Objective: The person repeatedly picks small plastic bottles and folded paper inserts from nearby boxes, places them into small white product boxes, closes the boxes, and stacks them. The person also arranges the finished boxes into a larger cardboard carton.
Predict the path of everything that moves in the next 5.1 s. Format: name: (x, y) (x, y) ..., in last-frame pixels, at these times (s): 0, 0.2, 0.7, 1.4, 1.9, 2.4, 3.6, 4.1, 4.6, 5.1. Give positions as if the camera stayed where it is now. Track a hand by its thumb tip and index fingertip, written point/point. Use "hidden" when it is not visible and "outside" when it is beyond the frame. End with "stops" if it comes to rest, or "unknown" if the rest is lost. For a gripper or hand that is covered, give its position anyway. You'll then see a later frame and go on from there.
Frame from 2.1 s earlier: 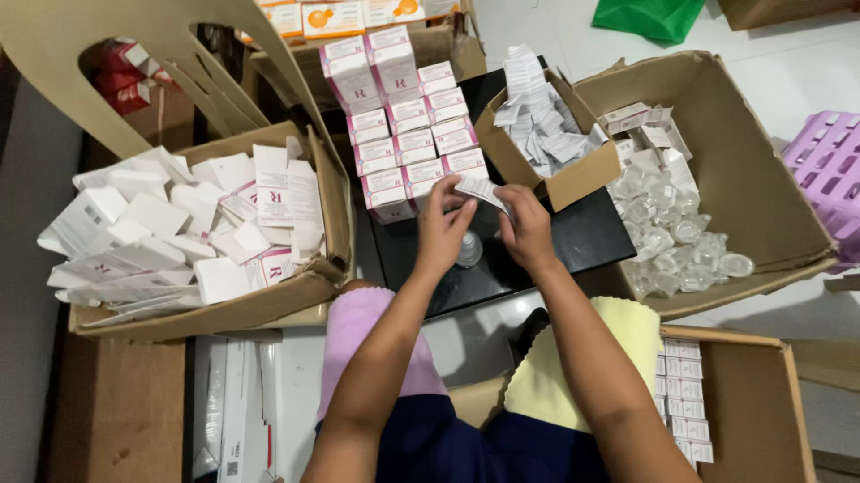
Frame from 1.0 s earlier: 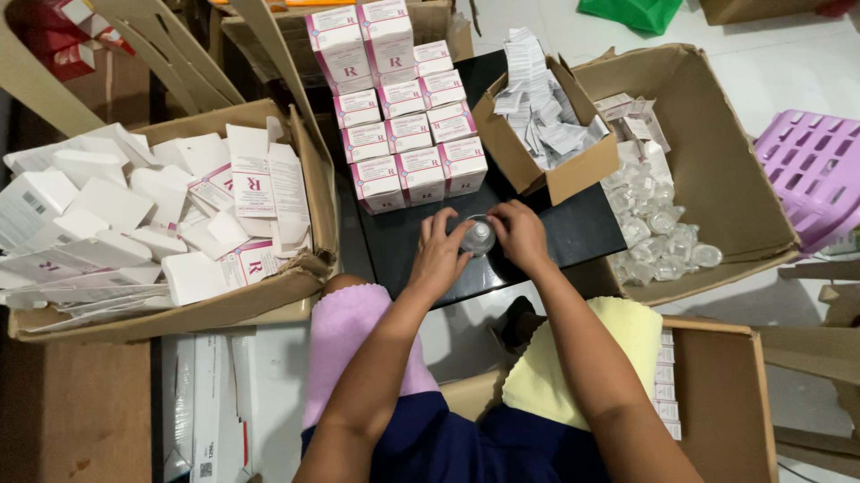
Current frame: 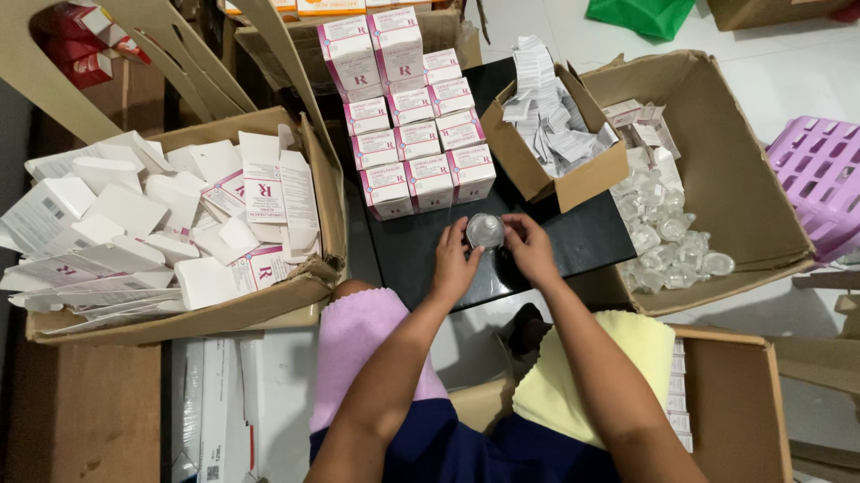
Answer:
small clear plastic bottle: (484, 231) (485, 230) (482, 229) (475, 238) (486, 239) (501, 248) stops
white and pink product box: (278, 192) (278, 192) (278, 192) (268, 199) (424, 218) (448, 247) (460, 281) (472, 259) (440, 243) (450, 242)
left hand: (482, 248)/(466, 218) (477, 252)/(466, 223) (427, 232)/(423, 203) (277, 216)/(251, 210) (411, 242)/(402, 223) (456, 257)/(393, 209) (472, 287)/(444, 229) (485, 301)/(445, 240) (457, 259)/(409, 231) (469, 262)/(425, 233)
right hand: (505, 229)/(501, 221) (486, 253)/(502, 215) (476, 247)/(496, 207) (471, 255)/(486, 216) (484, 266)/(503, 219) (465, 265)/(480, 222) (492, 277)/(488, 265) (521, 231)/(509, 221) (481, 272)/(537, 214) (492, 255)/(523, 222)

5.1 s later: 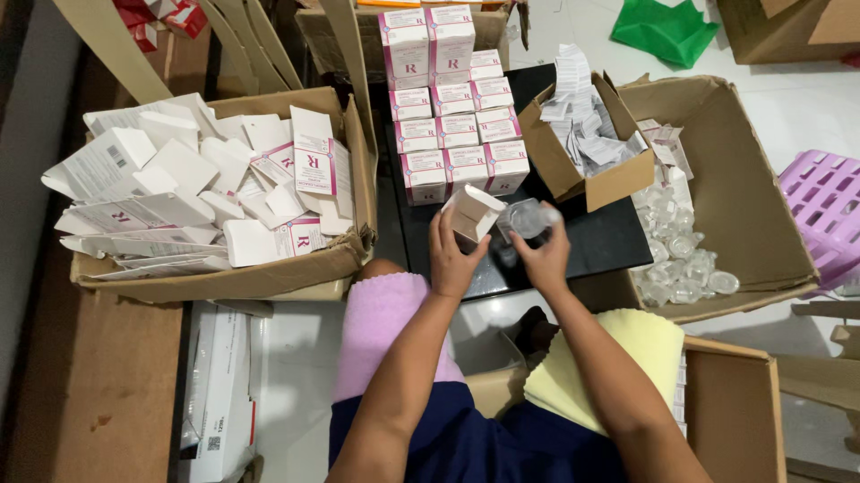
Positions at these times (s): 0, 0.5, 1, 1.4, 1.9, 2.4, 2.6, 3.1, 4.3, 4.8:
folded printed paper insert: (508, 224) (518, 211) (496, 252) hidden hidden hidden hidden hidden hidden hidden
small clear plastic bottle: (529, 219) (543, 225) (514, 255) (501, 251) (496, 246) (491, 242) (489, 240) hidden hidden hidden
white and pink product box: (472, 216) (505, 245) (513, 252) (510, 255) (493, 239) (501, 238) (498, 237) (505, 232) (541, 123) (509, 58)
left hand: (487, 238)/(448, 206) (511, 272)/(496, 220) (507, 285)/(496, 221) (502, 287)/(495, 219) (492, 276)/(483, 212) (494, 272)/(482, 212) (494, 272)/(481, 211) (499, 250)/(491, 227) (514, 238)/(472, 188) (515, 230)/(486, 190)
right hand: (509, 233)/(540, 204) (518, 243)/(554, 200) (523, 279)/(516, 233) (519, 275)/(496, 231) (498, 254)/(488, 222) (514, 275)/(497, 273) (511, 275)/(501, 274) (531, 223)/(536, 213) (560, 150)/(577, 117) (520, 64)/(519, 39)

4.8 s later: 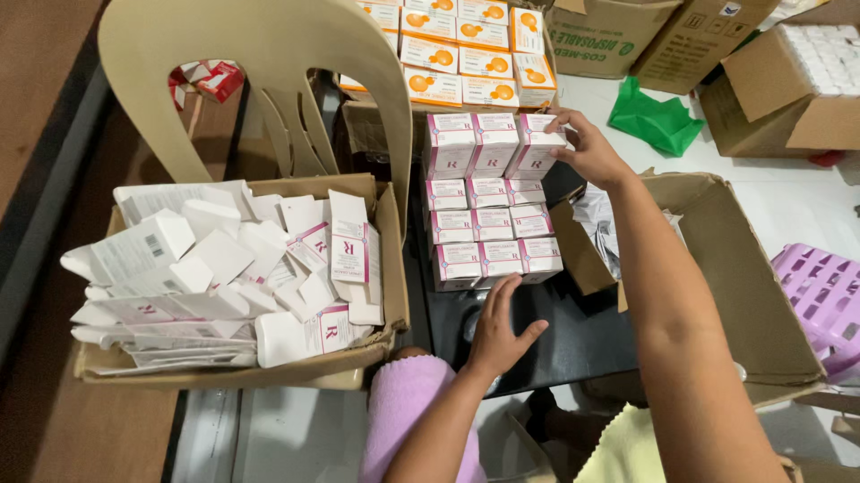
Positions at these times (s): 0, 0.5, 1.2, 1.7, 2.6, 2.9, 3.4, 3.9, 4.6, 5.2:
white and pink product box: (536, 145) (538, 142) (504, 135) stops
small clear plastic bottle: hidden hidden hidden hidden (637, 295) (551, 305) (488, 299) stops
white and pink product box: hidden hidden hidden hidden hidden hidden hidden hidden (648, 232) (678, 262)
left hand: (546, 322)/(516, 277) (550, 324)/(528, 285) (599, 338)/(601, 321) (647, 313)/(642, 302) (671, 333)/(647, 268) (578, 326)/(554, 284) (574, 349)/(564, 320) (677, 271)/(683, 263) (673, 265)/(675, 247) (665, 271)/(666, 252)
right hand: (550, 154)/(550, 132) (552, 160)/(553, 125) (712, 294)/(717, 279) (619, 317)/(658, 310) (671, 291)/(638, 286) (613, 306)/(593, 295) (629, 305)/(623, 289) (634, 295)/(633, 288) (642, 252)/(644, 238) (704, 257)/(697, 249)

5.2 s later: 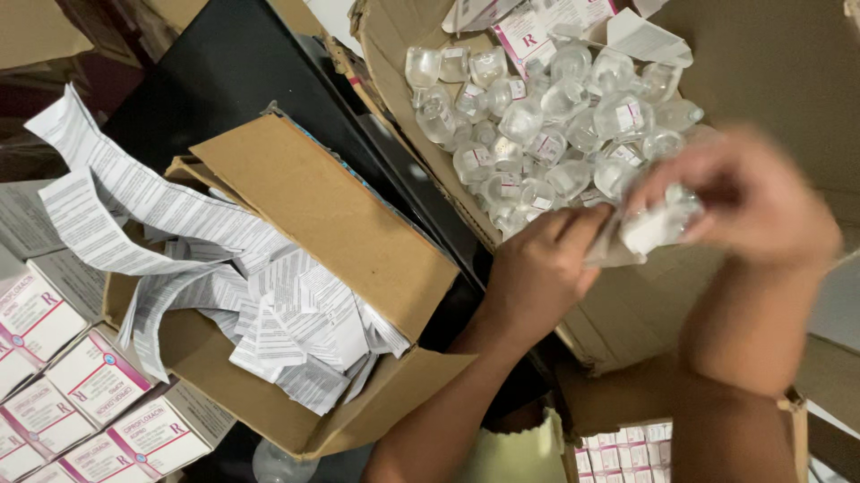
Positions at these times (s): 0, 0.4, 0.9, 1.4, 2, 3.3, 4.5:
white and pink product box: (638, 231) (622, 194) (598, 172) outside outside outside outside
flattened white and pink product box: (648, 40) (667, 35) (732, 101) outside outside hidden hidden
left hand: (615, 249)/(610, 198) (592, 225)/(589, 178) (584, 221)/(563, 166) outside outside outside outside
right hand: (701, 215)/(685, 181) (584, 66)/(599, 21) (775, 157)/(800, 152) outside outside outside outside

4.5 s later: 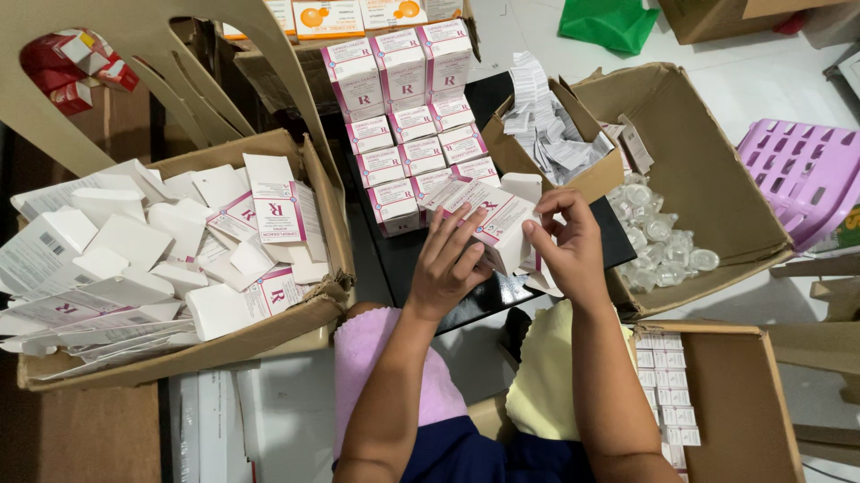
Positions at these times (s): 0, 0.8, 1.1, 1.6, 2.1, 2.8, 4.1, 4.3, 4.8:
small clear plastic bottle: (485, 251) (485, 251) (484, 252) (483, 254) (479, 253) (481, 282) (481, 282) (481, 282) (488, 291)
white and pink product box: (486, 219) (504, 178) (453, 217) (462, 232) (444, 235) (435, 243) stops
folded printed paper insert: hidden hidden hidden hidden hidden (536, 147) (505, 288) (497, 291) (479, 286)
left hand: (494, 255)/(479, 243) (476, 272)/(392, 207) (460, 252)/(407, 209) (461, 268)/(440, 226) (451, 253)/(417, 226) (454, 258)/(409, 234) (457, 288)/(454, 290) (461, 281)/(460, 283) (485, 300)/(472, 260)
right hand: (525, 226)/(540, 209) (565, 218)/(563, 185) (487, 240)/(486, 208) (492, 249)/(487, 227) (487, 250)/(479, 231) (530, 141)/(527, 138) (530, 293)/(523, 272) (522, 300)/(508, 282) (497, 293)/(485, 251)

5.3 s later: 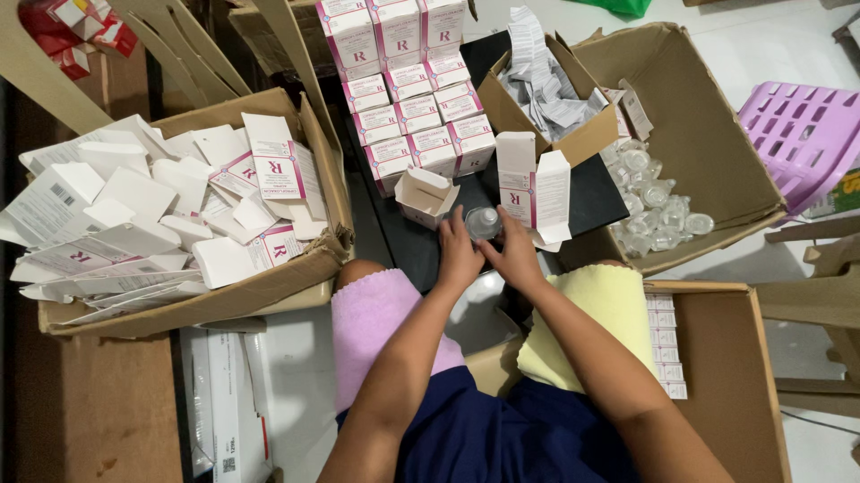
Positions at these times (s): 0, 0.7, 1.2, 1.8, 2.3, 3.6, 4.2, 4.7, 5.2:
small clear plastic bottle: (482, 223) (499, 216) (501, 196) (484, 224) (486, 213) (486, 201) hidden hidden hidden
white and pink product box: (425, 197) (434, 198) (479, 219) (486, 232) (486, 225) (496, 213) (480, 214) stops
folded printed paper insert: (481, 236) (486, 222) (485, 189) hidden hidden hidden hidden hidden hidden
left hand: (479, 244)/(457, 207) (460, 223)/(416, 194) (468, 238)/(464, 192) (465, 244)/(476, 194) (470, 244)/(481, 194) (490, 244)/(473, 198) (488, 232)/(461, 197) (483, 232)/(460, 199) (481, 242)/(462, 197)
right hand: (478, 243)/(500, 205) (499, 237)/(507, 213) (497, 216)/(520, 176) (494, 244)/(488, 198) (482, 232)/(490, 202) (496, 246)/(501, 217) (480, 231)/(486, 217) (473, 232)/(479, 221) (479, 244)/(481, 219)

